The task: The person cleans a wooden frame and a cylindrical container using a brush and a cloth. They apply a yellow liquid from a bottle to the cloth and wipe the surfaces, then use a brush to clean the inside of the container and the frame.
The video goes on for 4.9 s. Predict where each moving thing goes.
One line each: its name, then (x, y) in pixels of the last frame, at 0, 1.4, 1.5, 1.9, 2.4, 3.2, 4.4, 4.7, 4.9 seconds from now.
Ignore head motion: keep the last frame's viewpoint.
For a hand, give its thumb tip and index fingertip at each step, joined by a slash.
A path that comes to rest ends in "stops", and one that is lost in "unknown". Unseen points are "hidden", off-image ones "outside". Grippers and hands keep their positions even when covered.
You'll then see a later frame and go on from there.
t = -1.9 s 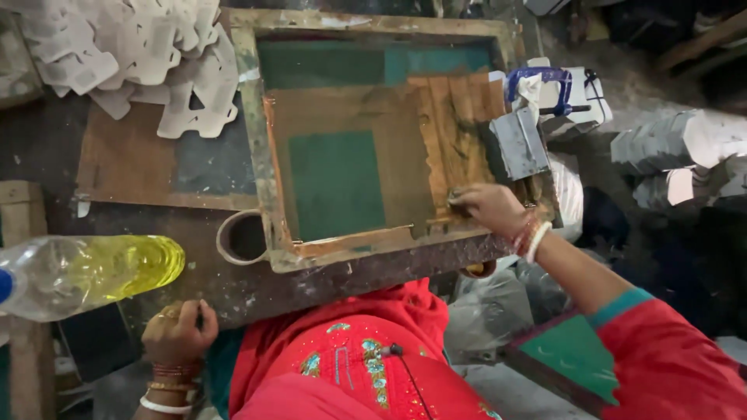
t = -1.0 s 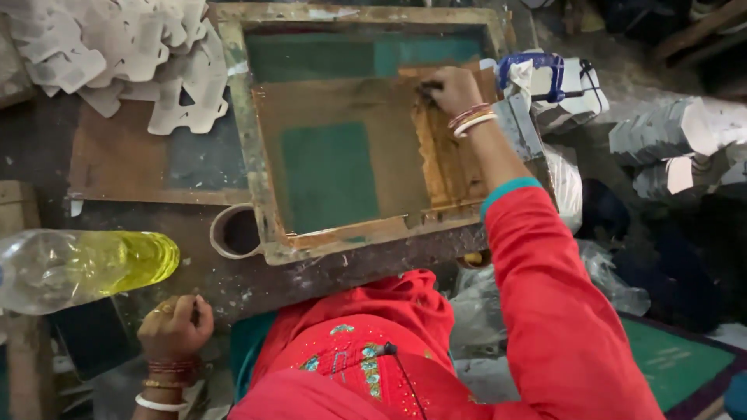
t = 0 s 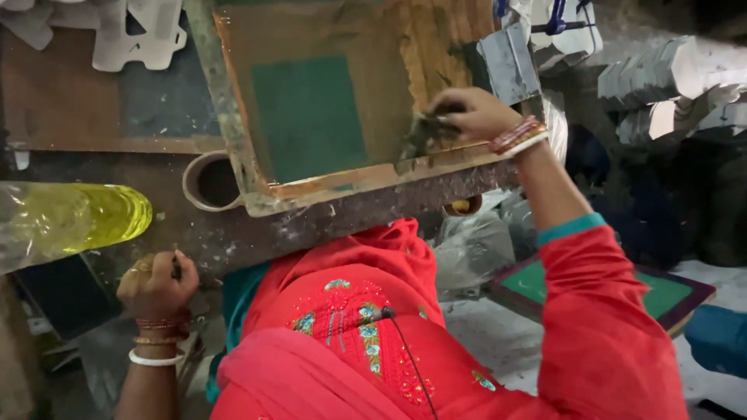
dark ink-stained rag: (425, 132) (414, 135) (382, 157) (426, 142) (488, 127) (408, 156) (360, 161) (394, 155) (423, 152)
right hand: (439, 125)/(429, 117) (421, 129)/(419, 120) (383, 149)/(382, 140) (429, 146)/(426, 138) (501, 122)/(489, 113) (419, 154)/(412, 150) (368, 167)/(367, 148) (404, 161)/(404, 146) (433, 159)/(433, 143)

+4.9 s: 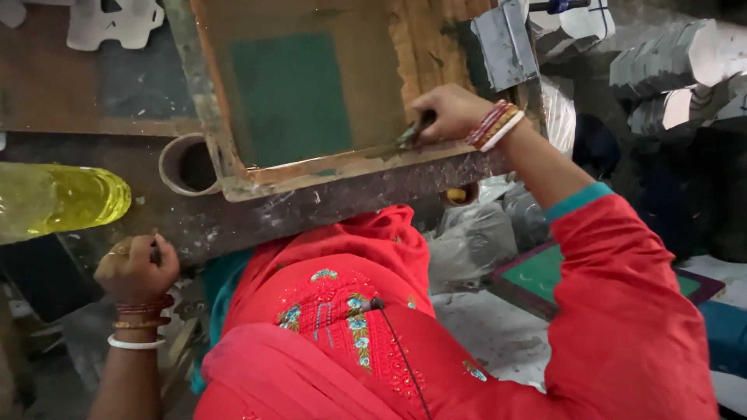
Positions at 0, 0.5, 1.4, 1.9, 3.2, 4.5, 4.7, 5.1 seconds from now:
metal squeegee with dark rubber blade: (501, 48) (501, 48) (509, 36) (440, 52) (427, 46) (419, 47) (426, 43) (406, 19)
dark ink-stained rag: (412, 133) (505, 98) (543, 125) (549, 14) (461, 26) (462, 8) (458, 1) (439, 63)
left hand: (156, 237)/(152, 248) (250, 197)/(241, 199) (508, 30)/(528, 23) (441, 7)/outside (426, 3)/outside (418, 10)/outside (429, 0)/outside outside
right hand: (422, 140)/(422, 124) (516, 105)/(517, 90) (548, 131)/(556, 122) (538, 34)/(552, 25) (463, 32)/(470, 15) (486, 13)/outside (474, 28)/outside (436, 95)/(439, 54)

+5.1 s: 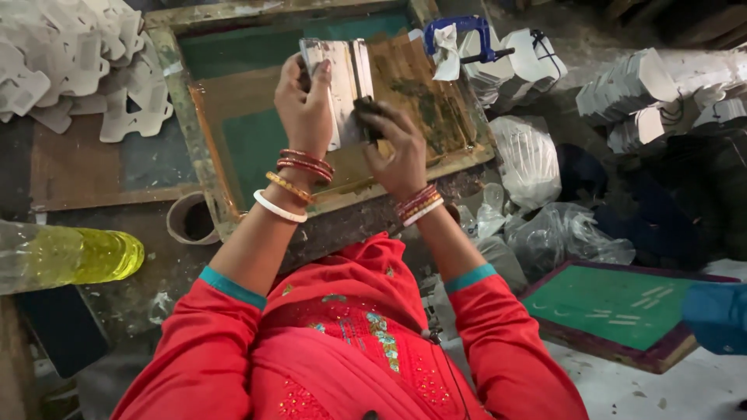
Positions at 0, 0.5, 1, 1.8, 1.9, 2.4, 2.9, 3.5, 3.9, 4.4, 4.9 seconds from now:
metal squeegee with dark rubber blade: (340, 93) (335, 99) (355, 105) (349, 102) (356, 106) (353, 89) (352, 104) (330, 103) (343, 112) (344, 115) (346, 97)
dark ink-stained rag: (366, 118) (397, 112) (384, 74) (419, 83) (418, 77) (402, 103) (399, 113) (396, 103) (381, 88) (401, 86) (359, 95)
left hand: (325, 66)/(319, 55) (321, 72)/(316, 60) (352, 87)/(341, 68) (338, 104)/(329, 77) (347, 114)/(336, 88) (338, 94)/(327, 67) (330, 77)/(325, 60) (311, 77)/(307, 65) (333, 93)/(326, 74) (334, 94)/(324, 74) (337, 75)/(328, 57)
right hand: (371, 142)/(364, 111) (410, 109)/(399, 106) (379, 79)/(379, 58) (425, 84)/(422, 69) (424, 70)/(425, 52) (406, 87)/(403, 81) (399, 85)/(386, 84) (404, 94)/(392, 77) (400, 81)/(385, 70) (409, 81)/(401, 65) (368, 102)/(356, 84)

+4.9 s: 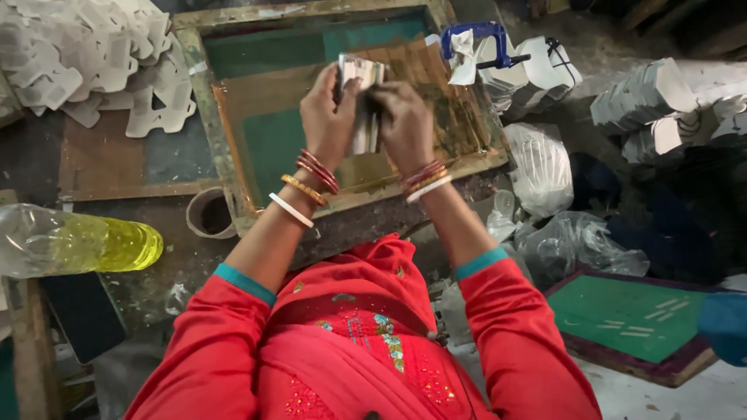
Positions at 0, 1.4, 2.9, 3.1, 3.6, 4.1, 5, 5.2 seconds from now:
metal squeegee with dark rubber blade: (363, 103) (333, 82) (348, 99) (305, 80) (204, 148) (203, 144) (208, 125) (231, 126)
dark ink-stained rag: (376, 102) (372, 169) (397, 124) (368, 156) (380, 65) outside outside hidden
pale stained cloth: hidden hidden hidden hidden hidden hidden outside (290, 16)
left hand: (356, 81)/(348, 64) (314, 60)/(309, 46) (323, 74)/(321, 57) (287, 60)/(283, 51) (169, 132)/(169, 124) (171, 130)/(170, 126) (177, 117)/(172, 106) (204, 114)/(200, 102)
right hand: (384, 109)/(373, 91) (374, 167)/(367, 154) (396, 105)/(380, 98) (376, 139)/(362, 136) (382, 51)/(372, 46) outside outside (307, 24)/(285, 12)

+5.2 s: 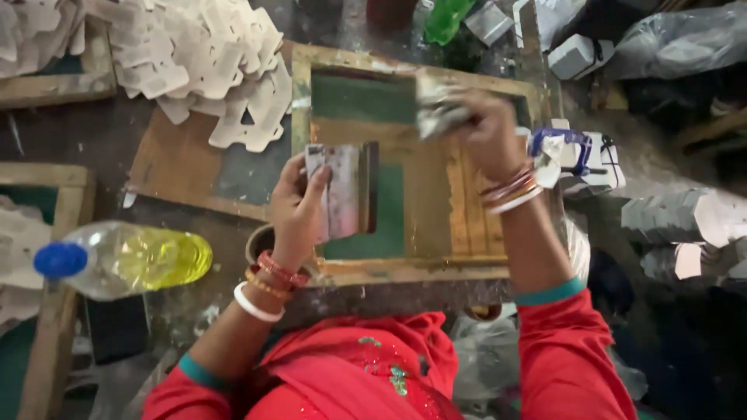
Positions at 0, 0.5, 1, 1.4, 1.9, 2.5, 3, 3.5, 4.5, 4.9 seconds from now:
metal squeegee with dark rubber blade: (342, 190) (353, 224) (340, 200) (317, 156) (363, 172) (329, 144) (365, 205) (365, 217) (317, 151) (353, 184)
pale stained cloth: (439, 107) (372, 161) (363, 146) (368, 230) (402, 155) (415, 176) (414, 132) (401, 187) (377, 243) (396, 144)
left hand: (323, 173)/(320, 157) (336, 203)/(333, 182) (331, 179)/(324, 161) (288, 143)/(288, 131) (340, 148)/(340, 131) (312, 140)/(324, 146) (347, 179)/(362, 170) (370, 226)/(366, 207) (301, 140)/(296, 128) (336, 167)/(334, 153)
right hand: (452, 119)/(437, 103) (395, 173)/(385, 157) (365, 189)/(359, 158) (389, 249)/(370, 234) (399, 155)/(385, 157) (420, 181)/(423, 162) (419, 146)/(421, 140) (413, 187)/(407, 185) (384, 235)/(376, 238) (417, 155)/(407, 141)

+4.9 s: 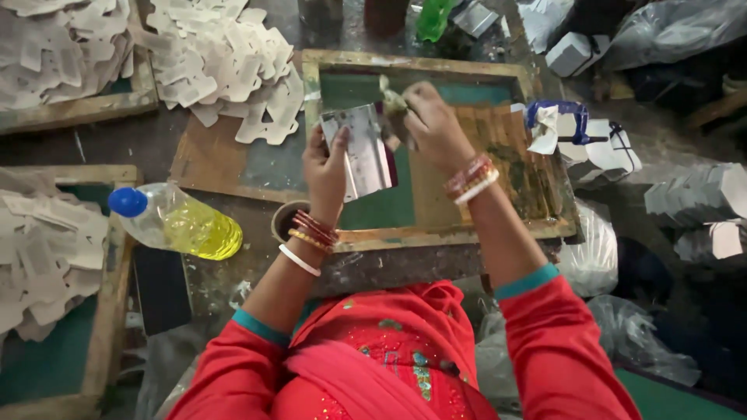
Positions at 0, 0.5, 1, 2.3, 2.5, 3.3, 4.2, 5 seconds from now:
metal squeegee with dark rubber blade: (360, 152) (312, 132) (258, 163) (265, 161) stops
dark ink-stained rag: (455, 45) hidden hidden hidden (431, 26) (519, 116) (503, 155) (511, 154)
pale stained cloth: (393, 110) (364, 194) (480, 190) (417, 34) (406, 46) hidden hidden hidden
left hand: (342, 133)/(340, 122) (285, 118)/(279, 112) (236, 152)/(213, 140) (285, 270)/(282, 265) (285, 282)/(285, 275) (278, 266)/(274, 266) (279, 270)/(279, 267) (278, 273)/(278, 271)
right hand: (412, 114)/(403, 104) (382, 193)/(371, 184) (491, 191)/(487, 180) (428, 36)/(421, 29) (432, 27)/(431, 19) (523, 109)/(525, 103) (517, 155)/(510, 147) (528, 164)/(523, 156)

